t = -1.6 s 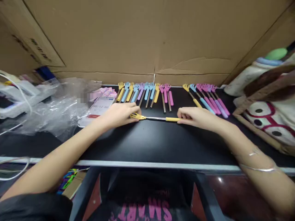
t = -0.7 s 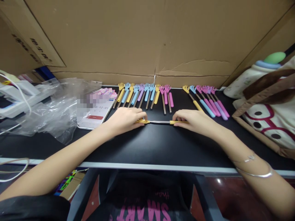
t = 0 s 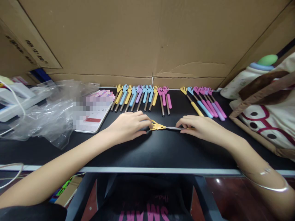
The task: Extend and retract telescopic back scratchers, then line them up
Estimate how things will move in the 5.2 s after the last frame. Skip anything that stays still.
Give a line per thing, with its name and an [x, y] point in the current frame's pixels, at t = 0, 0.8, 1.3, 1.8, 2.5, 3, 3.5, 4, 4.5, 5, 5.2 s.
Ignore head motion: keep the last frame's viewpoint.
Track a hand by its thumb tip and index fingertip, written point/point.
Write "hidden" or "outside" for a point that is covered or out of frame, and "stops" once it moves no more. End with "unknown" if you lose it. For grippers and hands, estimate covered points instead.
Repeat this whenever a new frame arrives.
yellow back scratcher: [180, 129] [206, 127] [196, 120] [189, 109] [188, 104] [188, 104] [188, 104] [188, 104] [188, 103] [190, 103] [191, 103]
right hand: [181, 130]/[179, 128] [201, 125]/[200, 120] [191, 116]/[189, 114] [184, 105]/[182, 103] [185, 100]/[183, 99] [185, 99]/[184, 99] [203, 92]/[203, 90] [197, 98]/[199, 95] [186, 101]/[188, 93] stops

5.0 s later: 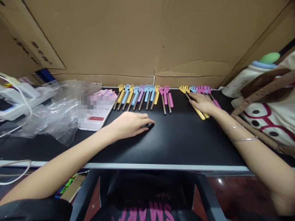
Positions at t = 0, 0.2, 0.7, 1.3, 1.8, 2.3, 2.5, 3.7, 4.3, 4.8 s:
pink back scratcher with metal shaft: [168, 99] [168, 99] [168, 99] [168, 99] [168, 98] [171, 99] [173, 100] [174, 109] stops
pink handle sleeve: [171, 100] [171, 100] [171, 100] [171, 100] [171, 100] [173, 100] [175, 100] [177, 112] [178, 115] [178, 115]
right hand: [189, 100]/[187, 94] [190, 100]/[188, 94] [191, 101]/[188, 94] [186, 100]/[184, 94] [170, 110]/[166, 101] [172, 109]/[168, 101] [173, 110]/[171, 103] [175, 105]/[173, 104] [174, 109]/[174, 109] [167, 117]/[164, 117]

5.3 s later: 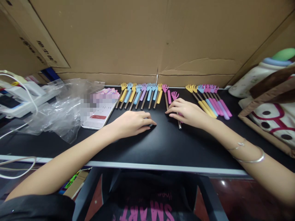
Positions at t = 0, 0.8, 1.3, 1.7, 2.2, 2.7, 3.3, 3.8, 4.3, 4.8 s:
pink back scratcher with metal shaft: [177, 110] [177, 109] [182, 113] [191, 112] [193, 116] [161, 122] [153, 122] [147, 119] [144, 106] [143, 107]
pink handle sleeve: [181, 114] [181, 114] [186, 119] [205, 117] [215, 122] [181, 120] [182, 112] [181, 114] [184, 106] [182, 109]
left hand: [149, 127]/[154, 124] [149, 127]/[155, 124] [148, 126]/[154, 124] [148, 126]/[153, 125] [147, 126]/[154, 125] [154, 126]/[158, 125] [141, 120]/[149, 122] [146, 121]/[146, 117] [145, 107]/[147, 104] [145, 108]/[147, 106]
right hand: [170, 115]/[166, 114] [177, 105]/[174, 103] [179, 112]/[181, 110] [191, 111]/[186, 105] [194, 118]/[194, 117] [172, 124]/[169, 123] [174, 113]/[170, 111] [174, 114]/[171, 113] [176, 107]/[176, 102] [172, 109]/[174, 107]

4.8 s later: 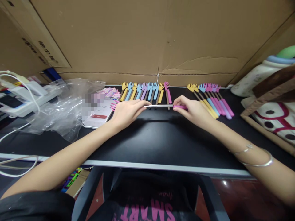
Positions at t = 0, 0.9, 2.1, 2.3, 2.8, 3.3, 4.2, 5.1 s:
pink handle sleeve: [183, 108] [183, 109] [184, 111] [184, 112] [183, 116] [179, 117] [182, 113] [182, 112]
left hand: [146, 108]/[148, 105] [146, 109]/[149, 106] [147, 111]/[149, 107] [148, 110]/[150, 106] [148, 112]/[151, 108] [150, 113]/[151, 111] [146, 111]/[147, 109] [147, 111]/[146, 109]
right hand: [173, 108]/[175, 106] [173, 110]/[175, 107] [172, 112]/[174, 110] [172, 113]/[175, 112] [172, 114]/[175, 117] [167, 118]/[168, 120] [172, 115]/[178, 115] [171, 114]/[178, 115]

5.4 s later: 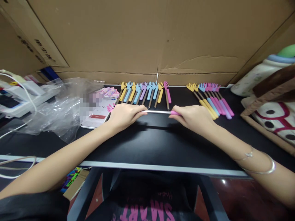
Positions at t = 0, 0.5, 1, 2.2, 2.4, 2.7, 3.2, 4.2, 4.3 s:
pink back scratcher with metal shaft: [142, 110] [142, 110] [142, 112] [139, 106] [140, 106] [140, 109] [141, 111] [144, 117] [144, 117]
pink handle sleeve: [181, 114] [181, 113] [180, 119] [178, 109] [179, 110] [176, 117] [175, 115] [171, 118] [171, 117]
left hand: [147, 112]/[144, 111] [148, 112]/[148, 110] [150, 115]/[147, 112] [143, 107]/[141, 105] [143, 107]/[141, 105] [144, 111]/[143, 107] [147, 114]/[144, 111] [151, 119]/[151, 118] [151, 118]/[150, 116]
right hand: [169, 116]/[178, 117] [169, 115]/[176, 117] [169, 120]/[174, 127] [178, 112]/[180, 113] [178, 112]/[180, 116] [177, 116]/[182, 125] [173, 116]/[179, 123] [169, 120]/[174, 118] [169, 120]/[173, 118]

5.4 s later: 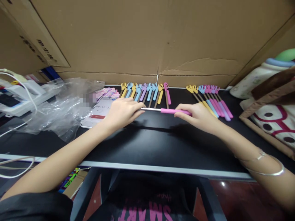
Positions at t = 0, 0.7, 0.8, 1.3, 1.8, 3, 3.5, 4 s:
left hand: [145, 111]/[142, 109] [142, 110]/[137, 111] [143, 112]/[138, 112] [144, 113]/[137, 114] [146, 114]/[138, 114] [139, 110]/[136, 110] [140, 112]/[137, 114] [142, 112]/[139, 113]
right hand: [174, 114]/[175, 117] [177, 113]/[179, 115] [177, 113]/[179, 116] [175, 115]/[177, 115] [173, 117]/[177, 115] [179, 114]/[182, 113] [177, 115]/[180, 115] [175, 116]/[177, 117]

